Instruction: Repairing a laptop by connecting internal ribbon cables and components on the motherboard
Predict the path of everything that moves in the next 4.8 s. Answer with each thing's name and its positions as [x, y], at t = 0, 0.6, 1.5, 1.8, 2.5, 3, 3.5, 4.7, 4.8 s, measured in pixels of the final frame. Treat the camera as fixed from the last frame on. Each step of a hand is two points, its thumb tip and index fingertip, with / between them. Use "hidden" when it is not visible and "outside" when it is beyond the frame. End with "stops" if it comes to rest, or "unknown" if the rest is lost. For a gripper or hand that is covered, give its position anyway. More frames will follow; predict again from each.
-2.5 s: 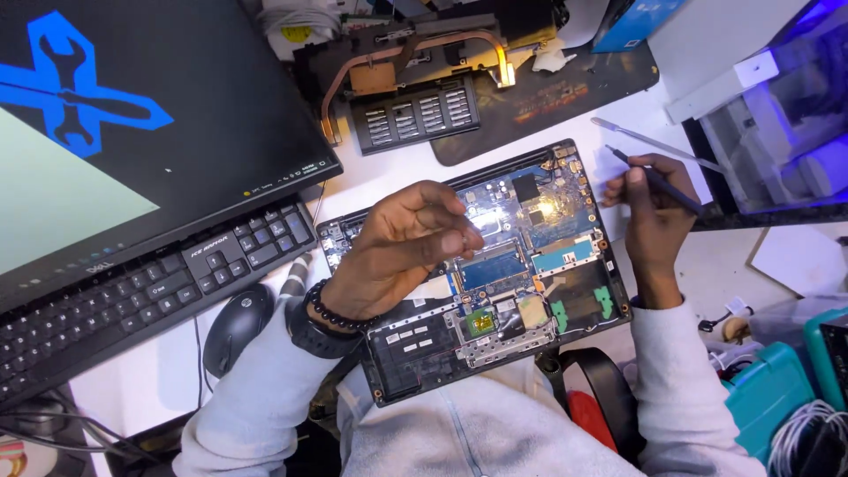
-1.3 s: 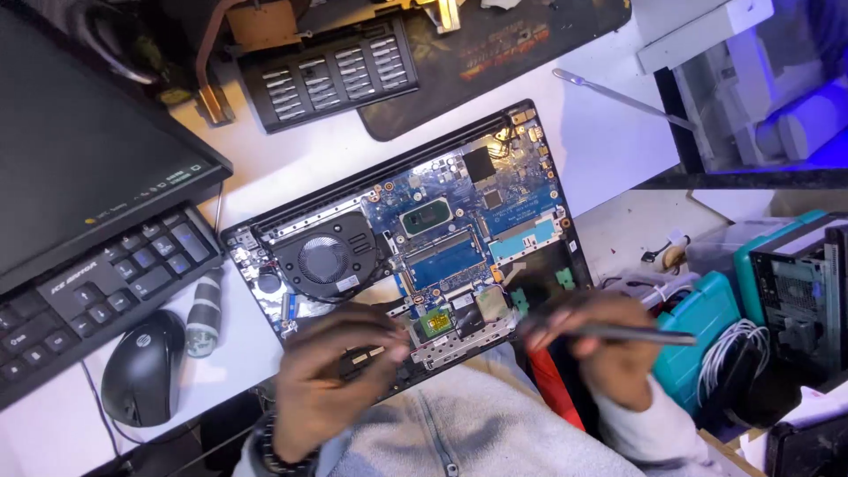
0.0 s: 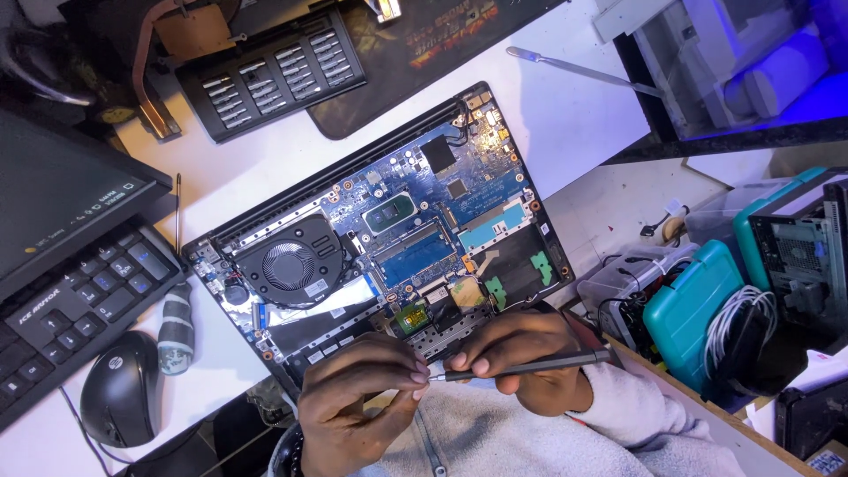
black precision screwdriver: [523, 367] [522, 370] [512, 356] [516, 341] [539, 310] [599, 276] hidden [509, 254] [501, 254]
left hand: [420, 385]/[422, 382] [423, 383]/[423, 377] [416, 370]/[409, 351] [429, 360]/[420, 354] [448, 359]/[439, 323] [438, 339]/[441, 325] [360, 113]/[353, 111] [458, 327]/[481, 317] [451, 341]/[469, 334]
right hand: [506, 386]/[477, 367] [503, 387]/[476, 371] [486, 356]/[470, 357] [481, 350]/[475, 345] [521, 329]/[505, 307] [568, 294]/[556, 269] [670, 73]/[652, 64] [478, 292]/[485, 267] [463, 298]/[479, 270]

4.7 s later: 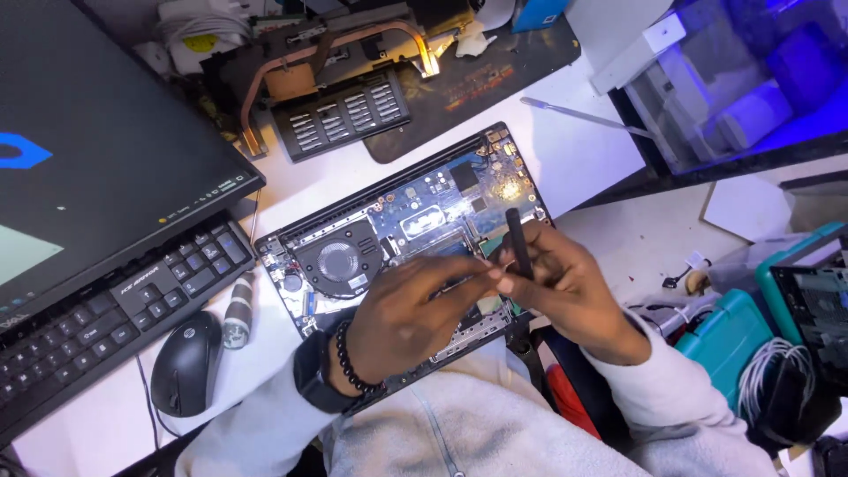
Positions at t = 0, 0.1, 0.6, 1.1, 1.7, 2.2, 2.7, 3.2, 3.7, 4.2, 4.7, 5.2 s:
black precision screwdriver: [518, 246] [512, 249] [570, 327] [574, 364] [559, 337] [627, 246] [644, 159] [591, 167] [581, 167] [569, 169] [580, 164] [592, 158]
left hand: [475, 294]/[494, 284] [470, 301]/[484, 293] [444, 302]/[441, 299] [453, 308]/[450, 306] [439, 293]/[455, 299] [476, 274]/[477, 235] [530, 253]/[524, 209] [529, 248]/[524, 206] [527, 249]/[524, 206] [544, 182]/[538, 143] [544, 170]/[621, 135] [543, 167]/[600, 145]
right hand: [493, 278]/[499, 258] [480, 284]/[494, 263] [563, 343]/[516, 320] [537, 379]/[561, 358] [509, 353]/[560, 324] [608, 266]/[636, 241] [579, 166]/[596, 148] [564, 173]/[582, 153] [555, 169]/[572, 155] [539, 182]/[560, 170] [574, 182]/[582, 197] [567, 182]/[579, 185]

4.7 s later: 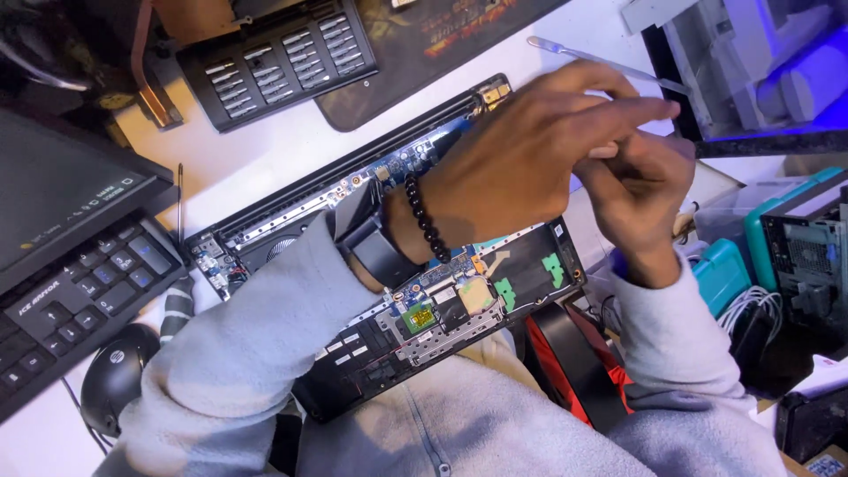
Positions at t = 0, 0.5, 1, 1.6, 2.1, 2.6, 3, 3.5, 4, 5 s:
black precision screwdriver: [601, 139] [616, 132] [586, 145] [607, 138] [636, 145] [622, 155] [621, 153] [621, 154] [530, 241] [539, 237]
left hand: [553, 148]/[669, 109] [552, 145]/[635, 122] [628, 163]/[633, 133] [568, 143]/[628, 149] [512, 238]/[506, 197] [490, 231]/[482, 224] [491, 232]/[485, 233] [487, 233]/[487, 237] [423, 354]/[400, 337] [413, 370]/[384, 309]
right hand: [585, 154]/[595, 176] [578, 156]/[592, 163] [569, 145]/[583, 157] [565, 155]/[575, 165] [600, 145]/[611, 149] [584, 148]/[598, 152] [584, 148]/[597, 153] [584, 149]/[597, 152] [547, 231]/[527, 223] [526, 208]/[525, 208]

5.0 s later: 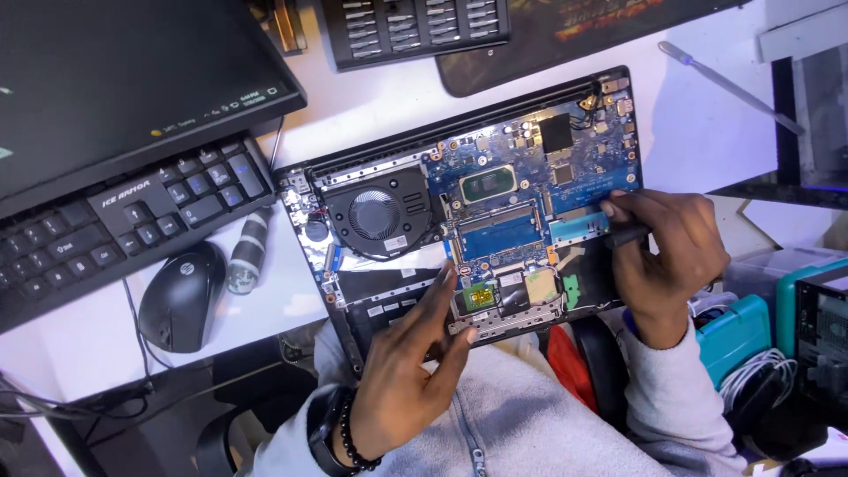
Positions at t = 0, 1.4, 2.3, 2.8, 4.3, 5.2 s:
left hand: [471, 336]/[455, 271] [433, 332]/[430, 339] [459, 323]/[464, 298] [448, 290]/[446, 264] [474, 313]/[470, 283] [477, 306]/[483, 272]

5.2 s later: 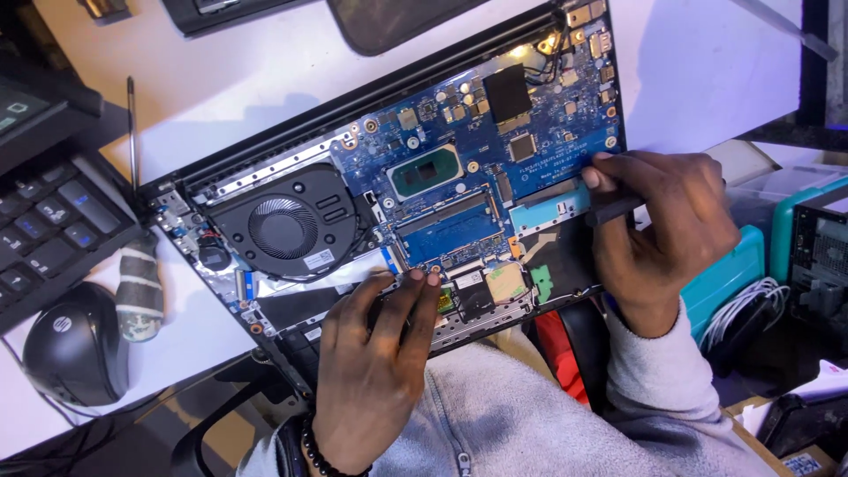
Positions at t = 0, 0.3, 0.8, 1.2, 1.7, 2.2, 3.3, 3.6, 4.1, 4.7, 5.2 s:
black precision screwdriver: [616, 208] [618, 209] [618, 205] [617, 206] [618, 205] [622, 191] [628, 183] stops
left hand: [434, 317]/[436, 280] [435, 310]/[437, 278] [416, 317]/[439, 282] [425, 321]/[407, 279] [414, 320]/[406, 280] [405, 328]/[400, 292] [392, 321]/[398, 288] [393, 321]/[399, 278] [402, 324]/[393, 272] [410, 333]/[390, 269] [411, 333]/[389, 267]
right hand: [598, 164]/[602, 165] [600, 167]/[604, 166] [597, 159]/[605, 159] [600, 160]/[604, 161] [593, 163]/[603, 156] [591, 152]/[605, 152] [590, 153]/[605, 150] [589, 155]/[615, 121] stops

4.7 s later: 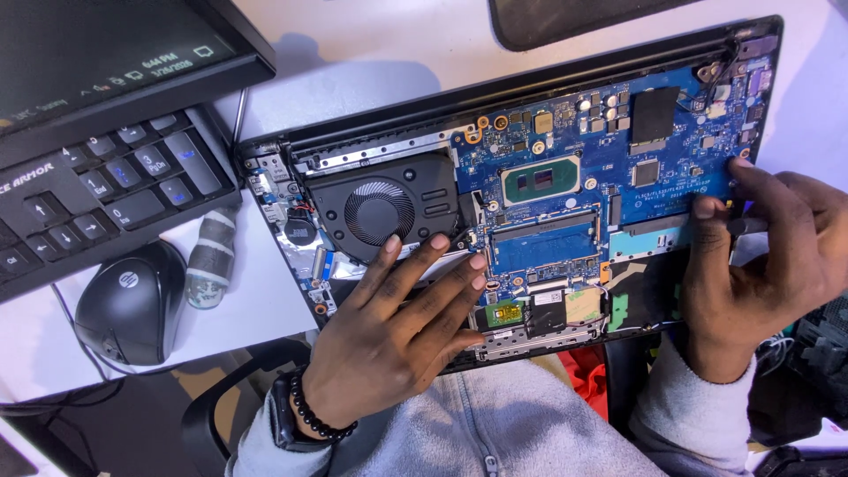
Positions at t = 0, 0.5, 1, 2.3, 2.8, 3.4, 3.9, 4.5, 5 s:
black precision screwdriver: [749, 225] [751, 225] [749, 227] [735, 332] [551, 356] [585, 363] [602, 363] [613, 351] [615, 340]
left hand: [486, 342]/[483, 275] [486, 342]/[482, 273] [492, 343]/[486, 278] [482, 343]/[486, 287] [487, 341]/[488, 301] [489, 336]/[494, 297] [495, 345]/[503, 307] stops
right hand: [712, 193]/[743, 164] [714, 193]/[743, 163] [717, 192]/[743, 165] [714, 331]/[699, 308] [548, 368]/[583, 379] [566, 353]/[593, 363] [576, 350]/[601, 357] [596, 339]/[617, 344] [590, 330]/[614, 336]

